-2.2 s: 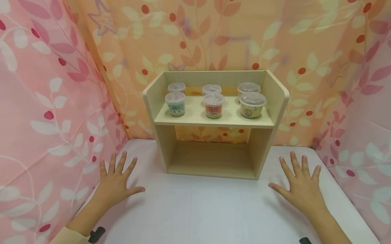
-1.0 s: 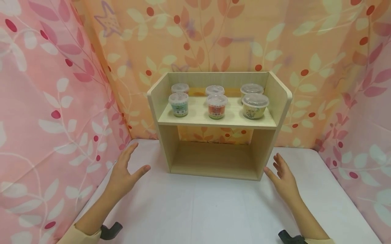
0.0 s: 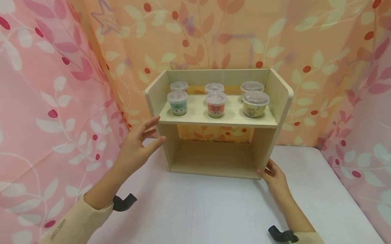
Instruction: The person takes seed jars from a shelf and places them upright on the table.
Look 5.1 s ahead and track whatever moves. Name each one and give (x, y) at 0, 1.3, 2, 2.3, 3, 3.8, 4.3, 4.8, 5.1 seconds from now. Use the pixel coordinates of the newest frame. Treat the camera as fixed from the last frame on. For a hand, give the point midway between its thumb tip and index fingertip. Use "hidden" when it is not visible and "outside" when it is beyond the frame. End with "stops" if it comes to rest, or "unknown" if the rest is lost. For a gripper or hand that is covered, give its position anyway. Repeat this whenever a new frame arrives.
seed jar with teal label: (178, 103) (178, 103) (179, 106) (178, 111) (172, 134) (176, 159) (181, 166) (181, 169) (180, 172)
left hand: (162, 129) (175, 95) (177, 97) (177, 103) (171, 130) (175, 158) (181, 165) (180, 167) (180, 170)

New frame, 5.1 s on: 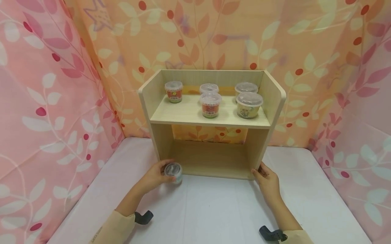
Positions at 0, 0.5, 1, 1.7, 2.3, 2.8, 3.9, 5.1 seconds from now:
seed jar with red label: (174, 92) (174, 92) (174, 92) (174, 92) (174, 92) (174, 92) (174, 92) (174, 103)
left hand: (174, 171) (175, 173) (175, 174) (175, 152) (172, 98) (175, 88) (175, 86) (173, 95)

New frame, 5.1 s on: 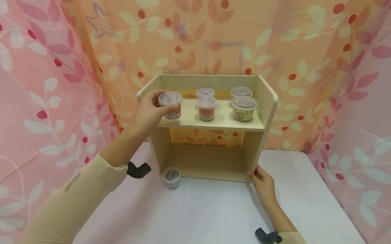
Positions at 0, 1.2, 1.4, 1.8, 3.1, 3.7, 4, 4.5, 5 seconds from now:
seed jar with red label: (171, 106) (157, 162) (160, 171) (161, 187) (164, 196) stops
left hand: (170, 98) (155, 161) (159, 170) (160, 185) (164, 196) (160, 176) (163, 154) (181, 118) (195, 104)

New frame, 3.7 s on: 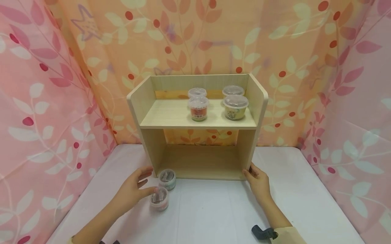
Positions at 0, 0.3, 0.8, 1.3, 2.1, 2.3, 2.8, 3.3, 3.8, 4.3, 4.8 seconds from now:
seed jar with red label: (198, 108) (198, 108) (198, 108) (198, 108) (198, 109) (198, 108) (201, 110) (197, 109) (192, 125) (191, 144) (192, 162)
left hand: (154, 178) (155, 156) (173, 119) (186, 105) (194, 103) (197, 103) (199, 103) (196, 102) (189, 122) (189, 143) (191, 161)

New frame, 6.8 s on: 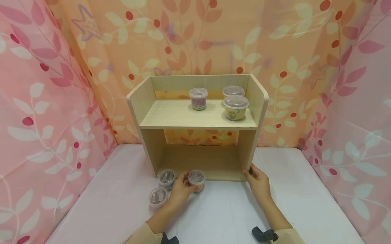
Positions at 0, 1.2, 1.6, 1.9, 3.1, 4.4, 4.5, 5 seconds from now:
seed jar with purple label: (198, 99) (198, 99) (198, 99) (198, 99) (198, 99) (199, 97) (198, 97) (190, 101)
left hand: (194, 180) (195, 181) (193, 173) (193, 162) (191, 92) (198, 92) (197, 92) (189, 95)

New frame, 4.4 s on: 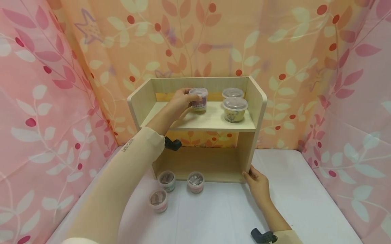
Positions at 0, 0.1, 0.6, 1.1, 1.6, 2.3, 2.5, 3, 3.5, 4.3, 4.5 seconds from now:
seed jar with purple label: (198, 99) (197, 99) (189, 103) (187, 116) (186, 137) (187, 162) (189, 167) (193, 181) (195, 186) (195, 200) (194, 202)
left hand: (198, 94) (197, 94) (188, 97) (185, 111) (183, 134) (185, 160) (186, 167) (191, 180) (194, 186) (194, 201) (194, 203)

